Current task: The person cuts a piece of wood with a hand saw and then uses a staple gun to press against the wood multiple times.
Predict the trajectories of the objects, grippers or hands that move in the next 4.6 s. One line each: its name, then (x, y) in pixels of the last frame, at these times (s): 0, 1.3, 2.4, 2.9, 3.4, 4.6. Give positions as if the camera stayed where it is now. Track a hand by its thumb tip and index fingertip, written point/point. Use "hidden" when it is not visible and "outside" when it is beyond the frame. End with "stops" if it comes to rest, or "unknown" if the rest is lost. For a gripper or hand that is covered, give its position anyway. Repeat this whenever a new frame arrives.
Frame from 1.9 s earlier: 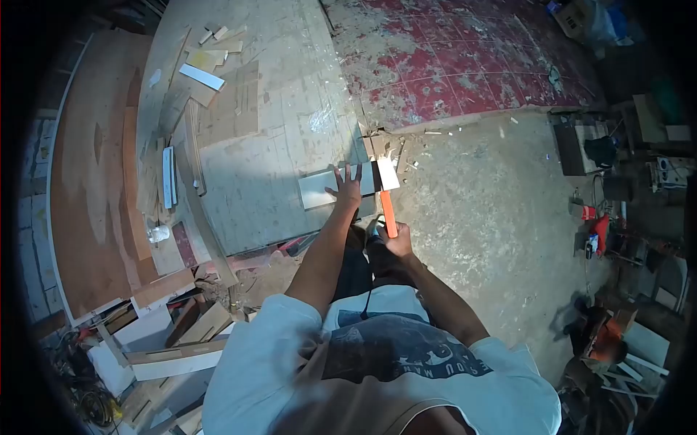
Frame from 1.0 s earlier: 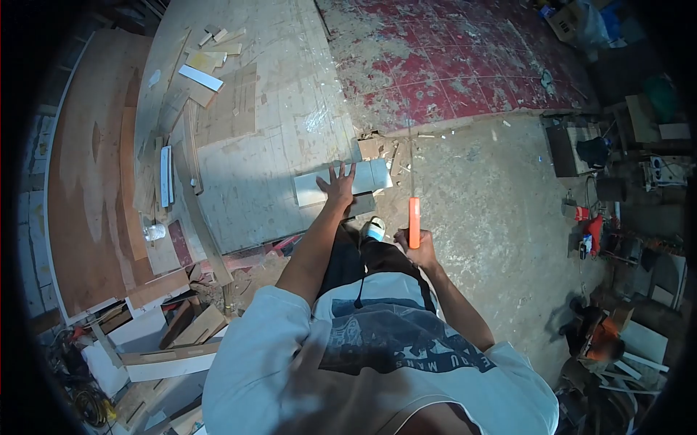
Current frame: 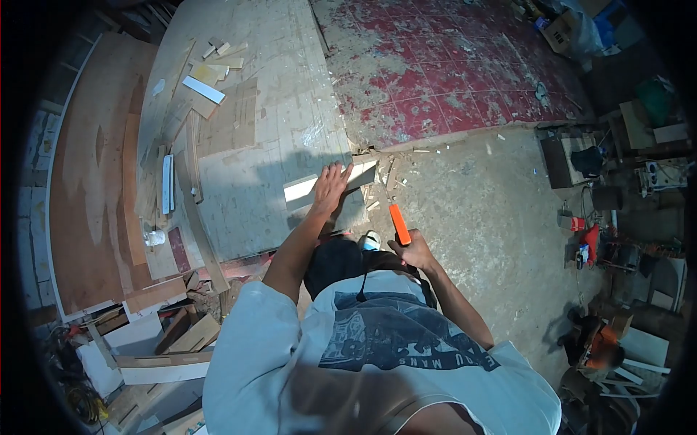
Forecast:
hand saw with orange and black handle: (399, 221) (386, 169) (393, 184) (399, 186) (408, 184) (417, 171)
white laminated wooden board: (331, 185) (298, 197) (303, 205) (310, 206) (326, 216) (334, 227)
left hand: (336, 182)/(349, 162) (305, 223)/(298, 167) (309, 230)/(308, 177) (313, 231)/(312, 175) (322, 242)/(330, 191) (317, 206)/(358, 213)
right hand: (389, 243)/(400, 251) (370, 187)/(370, 187) (376, 202)/(376, 201) (381, 203)/(384, 206) (402, 191)/(388, 192) (397, 186)/(394, 189)

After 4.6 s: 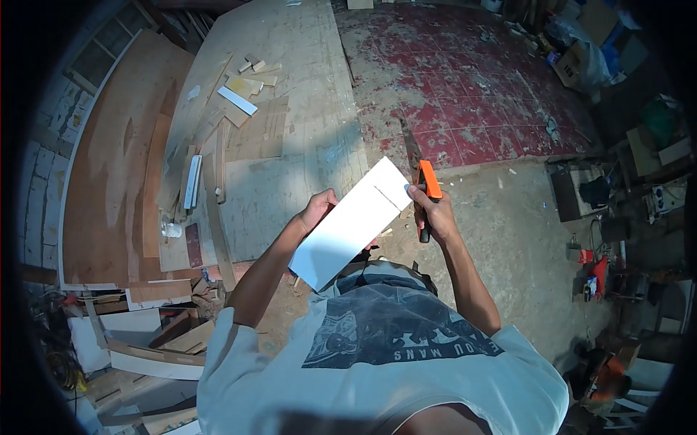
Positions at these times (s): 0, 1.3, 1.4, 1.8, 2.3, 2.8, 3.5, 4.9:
hand saw with orange and black handle: (428, 177) (428, 199) (425, 200) (414, 195) (421, 198) (420, 217) (407, 234) (390, 206)
white laminated wooden board: (351, 223) (352, 221) (351, 223) (346, 226) (352, 209) (363, 219) (360, 223) (355, 220)
left hand: (337, 202)/(374, 214) (366, 214)/(355, 211) (365, 216)/(350, 211) (362, 225)/(344, 218) (357, 216)/(354, 205) (365, 227)/(377, 218) (364, 240)/(359, 206) (369, 233)/(367, 200)
right hand: (410, 189)/(407, 193) (412, 207)/(411, 214) (412, 210)/(411, 216) (394, 213)/(407, 222) (408, 206)/(405, 203) (406, 231)/(406, 234) (399, 255)/(399, 253) (385, 229)/(388, 218)

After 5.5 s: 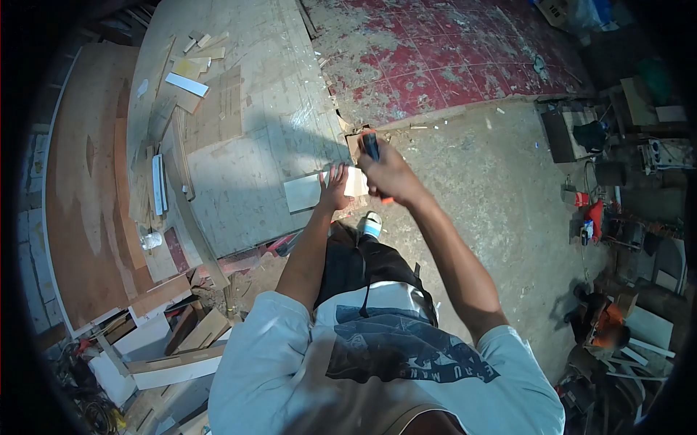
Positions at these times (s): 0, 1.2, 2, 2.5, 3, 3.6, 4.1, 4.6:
hand saw with orange and black handle: (371, 150) (363, 163) (371, 181) (369, 178) (364, 173) (363, 172) (367, 192) (366, 190)
left hand: (352, 201)/(346, 165) (360, 201)/(348, 165) (363, 196)/(346, 161) (362, 204)/(351, 167) (349, 178)/(346, 165) (350, 169)/(342, 167) stops
right hand: (359, 157)/(361, 156) (354, 177)/(357, 170) (369, 208)/(371, 196) (363, 200)/(367, 192) (350, 179)/(358, 189) (352, 179)/(355, 178) (357, 203)/(362, 203) (356, 206)/(362, 211)

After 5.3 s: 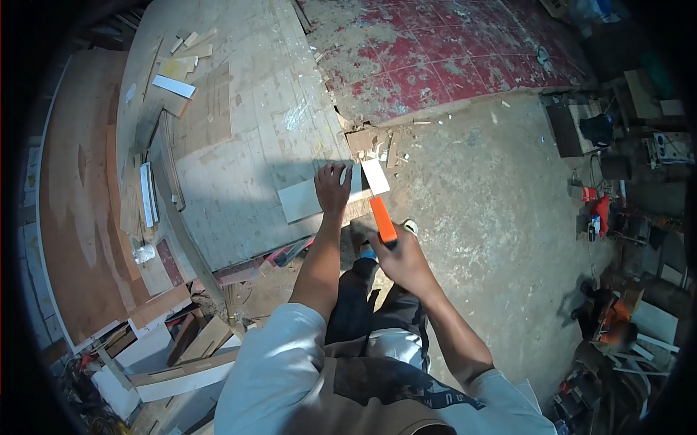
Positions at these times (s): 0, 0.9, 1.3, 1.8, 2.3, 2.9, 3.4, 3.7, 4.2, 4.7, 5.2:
hand saw with orange and black handle: (381, 217) (365, 179) (384, 229) (382, 221) (369, 198) (369, 198) (366, 188) (388, 244) (378, 215) (372, 205) (371, 196)
right hand: (370, 233)/(374, 232) (358, 189)/(363, 190) (374, 245)/(378, 239) (370, 240)/(375, 234) (358, 216)/(361, 215) (362, 216)/(364, 213) (358, 206)/(361, 199) (378, 264)/(380, 247) (369, 237)/(370, 225) (361, 226)/(365, 217) (364, 216)/(367, 211)

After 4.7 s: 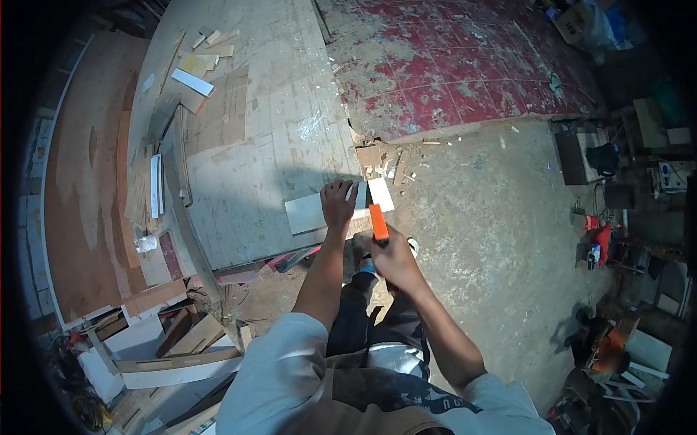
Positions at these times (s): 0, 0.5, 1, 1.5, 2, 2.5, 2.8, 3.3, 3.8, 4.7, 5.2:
left hand: (357, 185)/(350, 181) (356, 186)/(350, 183) (265, 143)/(273, 136) (107, 366)/(93, 305) (123, 396)/(100, 336) (114, 395)/(86, 322) (131, 413)/(100, 350) (121, 425)/(89, 378) (257, 122)/(271, 105) (109, 401)/(99, 366) (332, 172)/(334, 166)
right hand: (365, 240)/(370, 232) (368, 230)/(372, 226) (366, 228)/(370, 221) (367, 227)/(371, 218) stops

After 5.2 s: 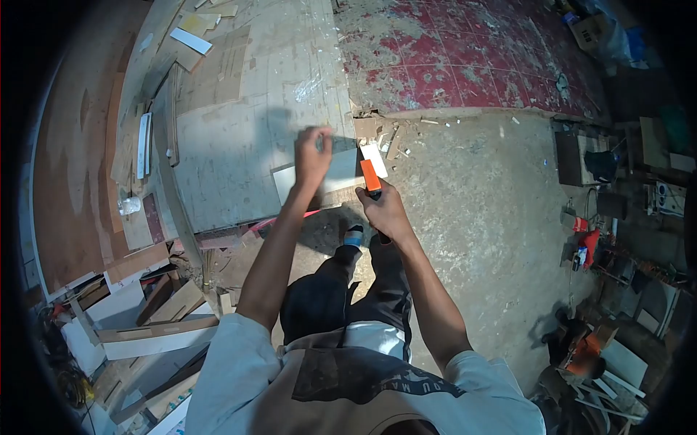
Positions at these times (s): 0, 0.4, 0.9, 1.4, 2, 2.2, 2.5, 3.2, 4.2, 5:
hand saw with orange and black handle: (370, 175) (371, 177) (385, 209) (374, 199) (383, 220) (379, 206) (379, 199) (389, 166) (361, 154) (366, 155)
left hand: (326, 135)/(329, 129) (350, 152)/(346, 150) (349, 150)/(344, 151) (350, 155)/(346, 156) (350, 150)/(347, 150) stops
right hand: (359, 188)/(362, 188) (361, 193)/(365, 186) (375, 241)/(375, 222) (364, 234)/(365, 212) (372, 244)/(374, 240) (371, 226)/(371, 214) (369, 227)/(367, 212) (371, 156)/(374, 171) (350, 155)/(355, 155) (354, 155)/(354, 156)

